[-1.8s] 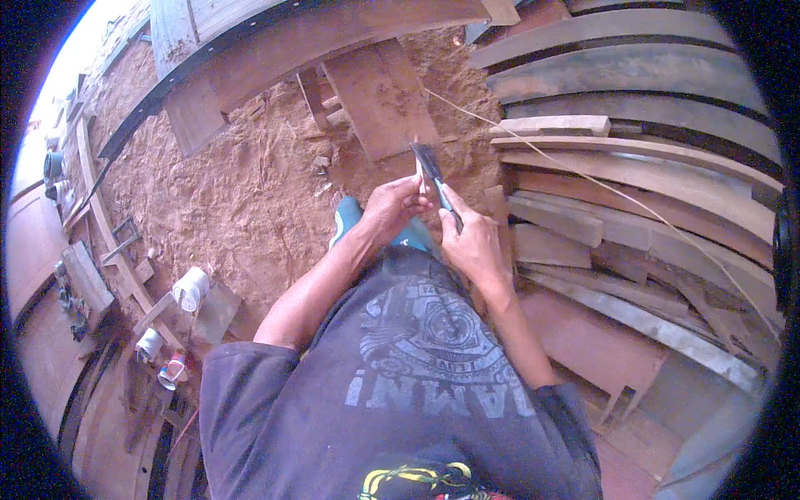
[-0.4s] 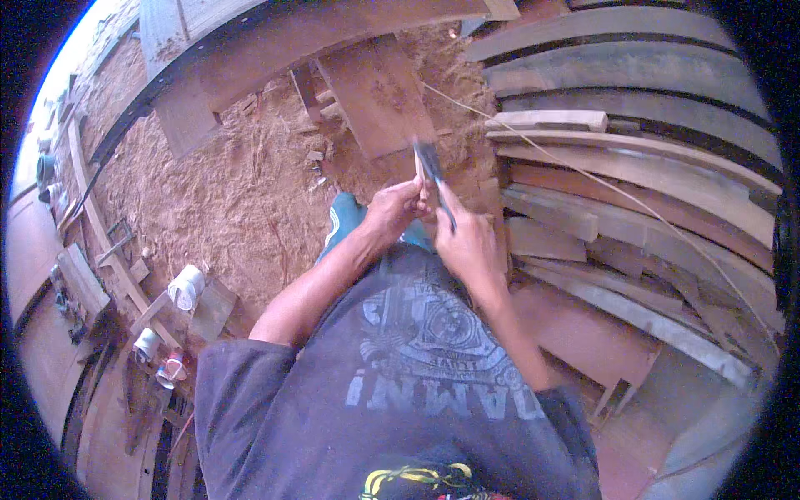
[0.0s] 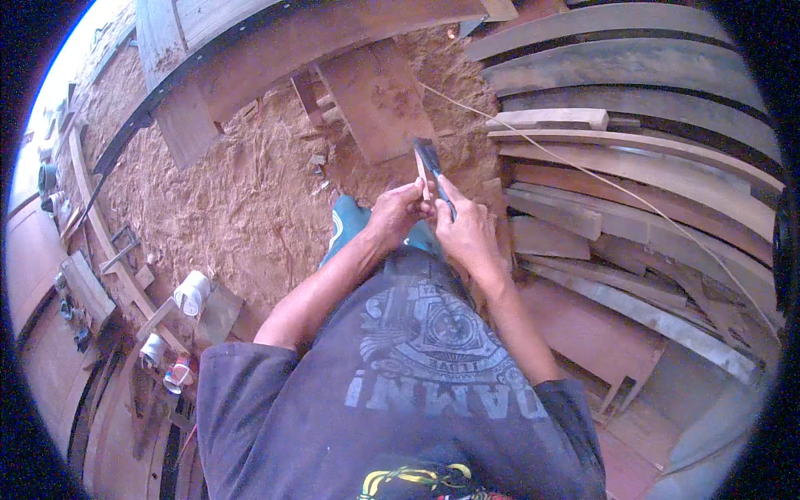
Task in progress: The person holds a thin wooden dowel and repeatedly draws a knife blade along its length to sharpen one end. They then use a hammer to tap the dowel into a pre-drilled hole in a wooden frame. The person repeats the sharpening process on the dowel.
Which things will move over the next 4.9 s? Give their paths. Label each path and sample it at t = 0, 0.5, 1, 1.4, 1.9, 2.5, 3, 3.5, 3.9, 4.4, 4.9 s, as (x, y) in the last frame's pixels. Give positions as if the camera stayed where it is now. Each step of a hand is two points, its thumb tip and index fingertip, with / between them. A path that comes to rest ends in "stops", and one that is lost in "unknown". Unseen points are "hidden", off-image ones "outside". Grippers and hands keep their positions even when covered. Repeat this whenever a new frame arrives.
thin wooden dowel: (421, 172) (421, 175) (421, 178) (421, 174) (422, 173) (420, 178) (421, 173) (417, 174) (420, 186) (402, 177) (407, 175)
wide chisel with dark handle: (440, 185) (444, 210) (436, 191) (441, 208) (436, 184) (442, 213) (440, 183) (439, 182) (456, 128) (457, 173) (434, 211)
left hand: (418, 183)/(431, 191) (423, 186)/(432, 198) (422, 184)/(429, 195) (421, 185)/(434, 191) (423, 184)/(435, 191) (417, 180)/(427, 186) (421, 187)/(429, 191) (422, 192)/(421, 195) (408, 218)/(401, 206) (398, 190)/(407, 203) (405, 177)/(417, 188)
right hand: (443, 209)/(444, 180) (445, 226)/(446, 200) (441, 214)/(443, 187) (442, 218)/(443, 189) (437, 201)/(439, 176) (442, 232)/(443, 201) (440, 214)/(442, 187) (438, 204)/(447, 172) (432, 173)/(442, 161) (454, 203)/(468, 188) (438, 232)/(440, 207)

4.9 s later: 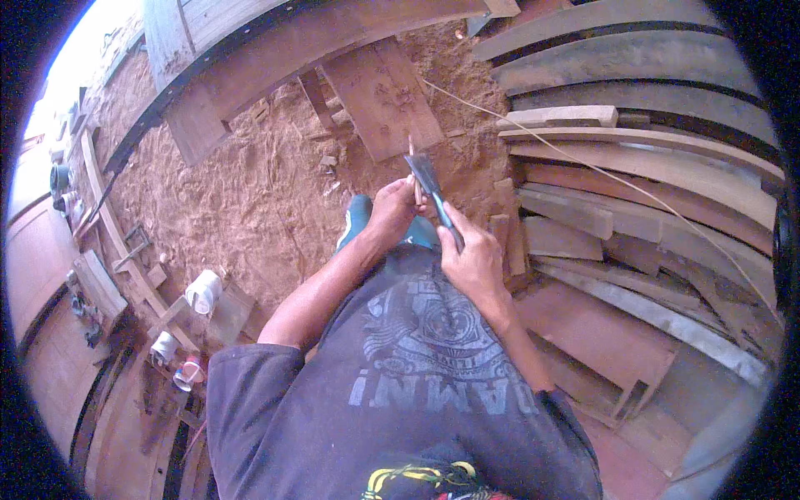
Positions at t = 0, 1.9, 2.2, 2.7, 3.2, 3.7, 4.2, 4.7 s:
thin wooden dowel: (415, 172) (416, 174) (424, 191) (431, 197) (403, 167) (402, 160) stops
wide chisel with dark handle: (440, 207) (441, 181) (471, 130) (463, 125) (474, 184) (440, 213) (441, 219) (435, 213)
left hand: (412, 174)/(424, 186) (417, 192)/(413, 198) (409, 215)/(407, 212) (420, 223)/(420, 215) (403, 177)/(414, 181) (401, 171)/(417, 184) (405, 171)/(417, 181) (396, 166)/(409, 175)
right hand: (444, 228)/(447, 203) (447, 202)/(453, 185) (441, 172)/(454, 158) (442, 160)/(452, 158) (471, 219)/(485, 197) (446, 244)/(450, 213) (449, 246)/(453, 218) (442, 238)/(447, 213)

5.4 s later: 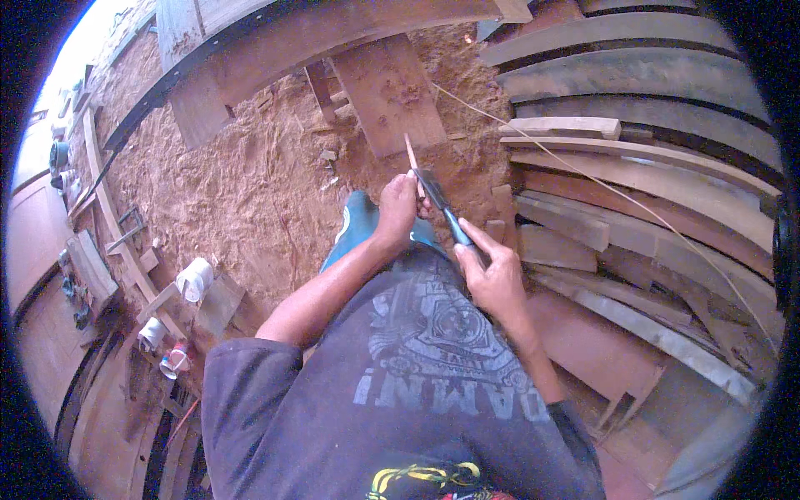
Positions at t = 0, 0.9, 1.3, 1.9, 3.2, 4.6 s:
wide chisel with dark handle: (451, 220) (448, 211) (439, 183) (431, 178) (441, 204) (433, 191)
right hand: (457, 239)/(461, 214) (456, 233)/(458, 208) (444, 200)/(448, 179) (432, 198)/(435, 175) (440, 220)/(443, 193) (431, 214)/(437, 182)

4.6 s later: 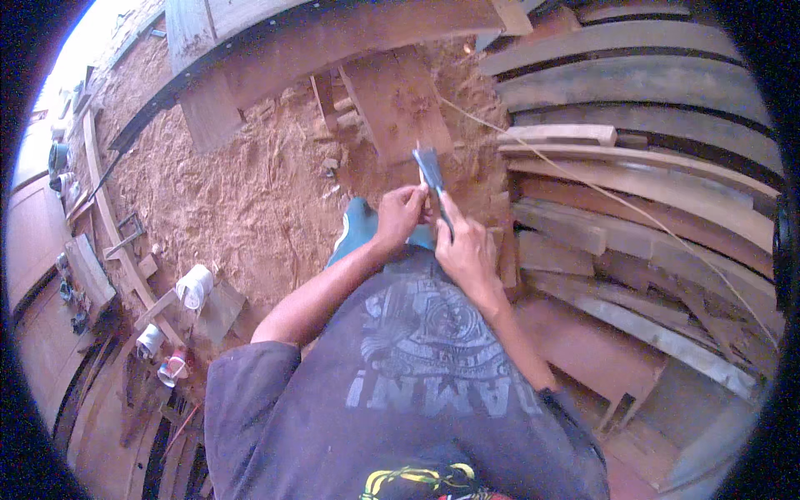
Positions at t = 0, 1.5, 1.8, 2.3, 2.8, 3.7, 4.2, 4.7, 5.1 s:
thin wooden dowel: (421, 175) (387, 156) (393, 174) (362, 146) (352, 173) (452, 13) outside outside outside
wide chisel with dark handle: (441, 200) (441, 91) (422, 124) (406, 76) (415, 70) stops
hammer with teal handle: hidden outside outside outside outside (592, 45) (603, 33) (594, 26) (591, 18)
left hand: (425, 185)/(430, 202) (411, 183)/(406, 173) (407, 183)/(398, 173) (362, 166)/(355, 152) (333, 182)/(332, 179) (475, 22)/(461, 20) outside outside outside
right hand: (440, 221)/(445, 191) (452, 122)/(444, 94) (439, 138)/(423, 114) (399, 53)/(400, 31) (329, 5)/(336, 10) (581, 62)/(582, 73) (590, 46)/(595, 59) (583, 40)/(586, 52) (582, 34)/(583, 40)

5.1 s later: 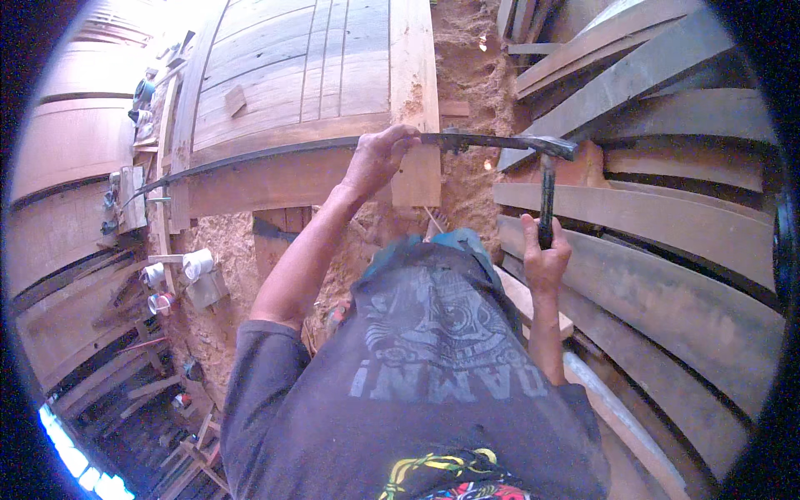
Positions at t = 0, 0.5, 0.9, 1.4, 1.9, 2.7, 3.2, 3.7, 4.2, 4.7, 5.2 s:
hammer with teal handle: (548, 196) (461, 172) (457, 158) (460, 158) (467, 160) (511, 187) (451, 165) (467, 175) (468, 182) (496, 191) (492, 182)
left hand: (407, 141)/(412, 134) (409, 142)/(409, 134) (411, 145)/(416, 133) (410, 143)/(418, 133) (406, 140)/(412, 125) (388, 189)/(405, 185) (404, 169)/(419, 166) (405, 165)/(420, 162) (407, 166)/(419, 165) (387, 251)/(394, 241) (291, 248)/(298, 230)
right hand: (527, 217)/(529, 224) (474, 201)/(477, 199) (472, 186)/(480, 188) (468, 180)/(481, 187) (471, 190)/(483, 189) (509, 210)/(509, 228) (457, 194)/(473, 201) (474, 204)/(489, 207) (479, 207)/(493, 220) (493, 221)/(497, 235) (483, 208)/(487, 219)

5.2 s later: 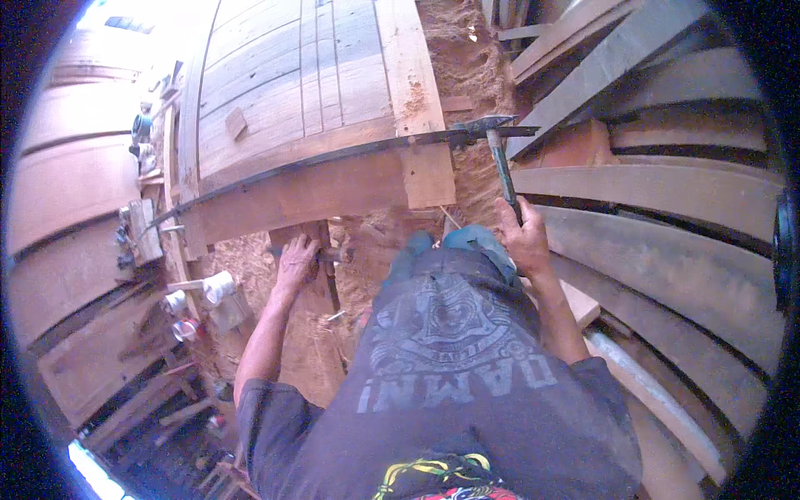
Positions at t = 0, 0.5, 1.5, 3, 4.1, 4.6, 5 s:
thin wooden dowel: (411, 139) (411, 139) (411, 139) (411, 139) (422, 141) (412, 171) (404, 194)
wide chisel with dark handle: (308, 252) (461, 219) (473, 157) (374, 148) (312, 196) (312, 198) (308, 184)
hammer with teal handle: (504, 172) (567, 192) (543, 207) (420, 79) (427, 110) (457, 188) (437, 181)
left hand: (311, 262)/(316, 243) (450, 225)/(461, 207) (486, 163)/(485, 151) (362, 136)/(365, 136) (284, 188)/(303, 188) (281, 189)/(299, 202) (310, 198)/(303, 194)
right hand: (498, 200)/(503, 210) (552, 203)/(543, 214) (595, 230)/(578, 233) (446, 109)/(464, 103) (419, 132)/(432, 127) (460, 196)/(465, 193) (418, 206)/(421, 203)

